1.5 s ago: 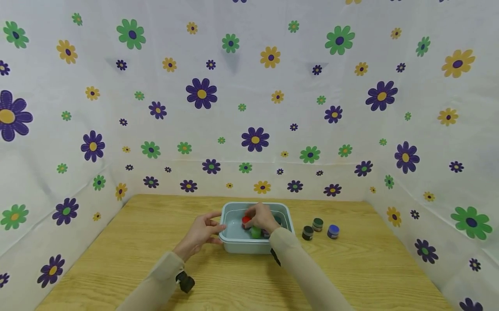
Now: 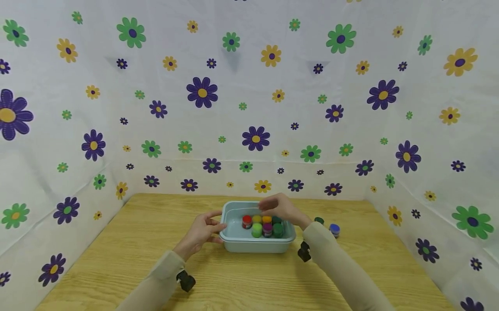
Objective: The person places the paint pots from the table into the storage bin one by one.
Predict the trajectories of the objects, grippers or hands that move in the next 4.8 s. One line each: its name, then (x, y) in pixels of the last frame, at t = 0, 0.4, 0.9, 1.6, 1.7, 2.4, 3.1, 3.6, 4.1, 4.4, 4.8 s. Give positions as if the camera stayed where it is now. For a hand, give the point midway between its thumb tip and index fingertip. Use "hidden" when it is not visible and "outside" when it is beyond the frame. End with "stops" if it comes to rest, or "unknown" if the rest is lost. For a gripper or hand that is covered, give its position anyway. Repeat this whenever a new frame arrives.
paint pot with black lid: (308, 232) (308, 232) (308, 232) (308, 232) (308, 232) (308, 232) (304, 225) (300, 216) (285, 214) (274, 217) (259, 221)
right hand: (262, 208) (274, 206) (292, 206) (303, 221) (305, 223) (306, 228) (301, 220) (297, 212) (281, 212) (270, 215) (257, 217)

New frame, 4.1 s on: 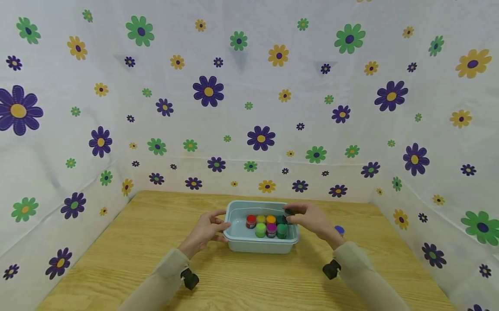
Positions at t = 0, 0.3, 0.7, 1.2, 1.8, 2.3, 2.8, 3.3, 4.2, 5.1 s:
paint pot with black lid: (289, 214) (278, 218) (263, 221) (253, 224) (248, 226) stops
right hand: (285, 212) (275, 215) (261, 217) (251, 220) (247, 222) (249, 224) (249, 225) (250, 223) (270, 215) (300, 213)

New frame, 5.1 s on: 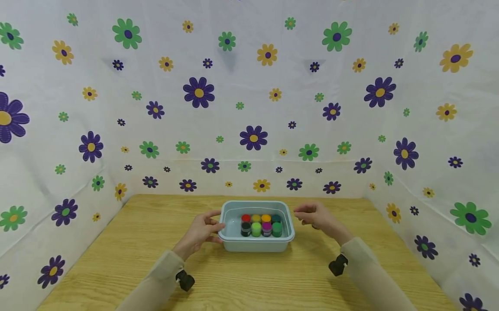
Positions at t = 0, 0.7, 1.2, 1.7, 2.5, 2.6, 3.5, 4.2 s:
paint pot with blue lid: (333, 229) (333, 229) (333, 229) (332, 229) (331, 227) (331, 226) (315, 221) (298, 216)
right hand: (294, 211) (319, 206) (332, 213) (330, 223) (329, 221) (328, 219) (314, 215) (297, 211)

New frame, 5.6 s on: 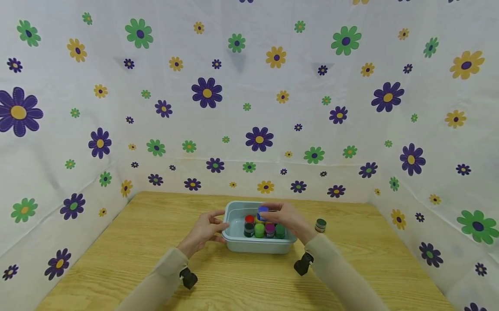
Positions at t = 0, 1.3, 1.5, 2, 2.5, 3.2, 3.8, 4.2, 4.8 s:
paint pot with blue lid: (263, 213) (239, 213) (239, 214) (239, 216) (241, 218) stops
right hand: (261, 208) (239, 208) (238, 210) (239, 212) (240, 214) (241, 215) (244, 214) (251, 215) (259, 215)

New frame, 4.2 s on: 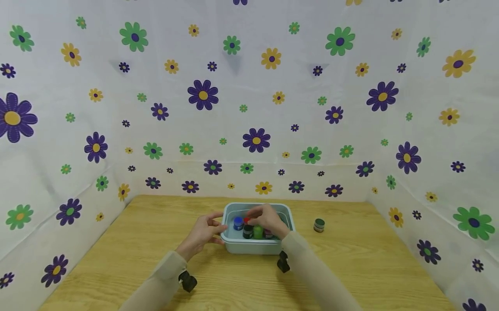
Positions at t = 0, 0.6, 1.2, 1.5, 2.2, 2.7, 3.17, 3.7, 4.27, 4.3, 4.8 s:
paint pot with dark green lid: (319, 225) (319, 225) (319, 225) (319, 225) (319, 225) (319, 225) (318, 225) (319, 225) (317, 223) (317, 222) (308, 219)
right hand: (249, 217) (257, 216) (276, 209) (286, 207) (309, 212) (321, 214) (319, 219) (317, 220) (314, 217) (314, 217) (308, 214)

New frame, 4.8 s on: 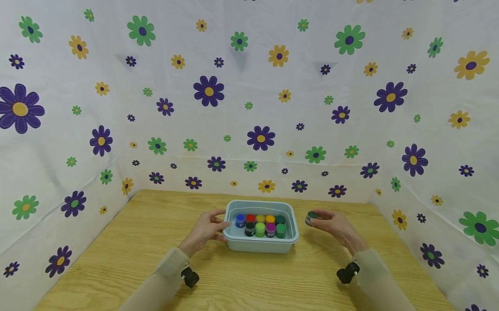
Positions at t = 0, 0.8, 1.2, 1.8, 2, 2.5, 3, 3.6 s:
paint pot with dark green lid: (311, 219) (290, 214) (277, 215) (261, 215) (255, 217) (244, 218) (240, 222) (239, 226)
right hand: (311, 213) (288, 211) (276, 212) (259, 213) (254, 214) (243, 215) (239, 218) (240, 222)

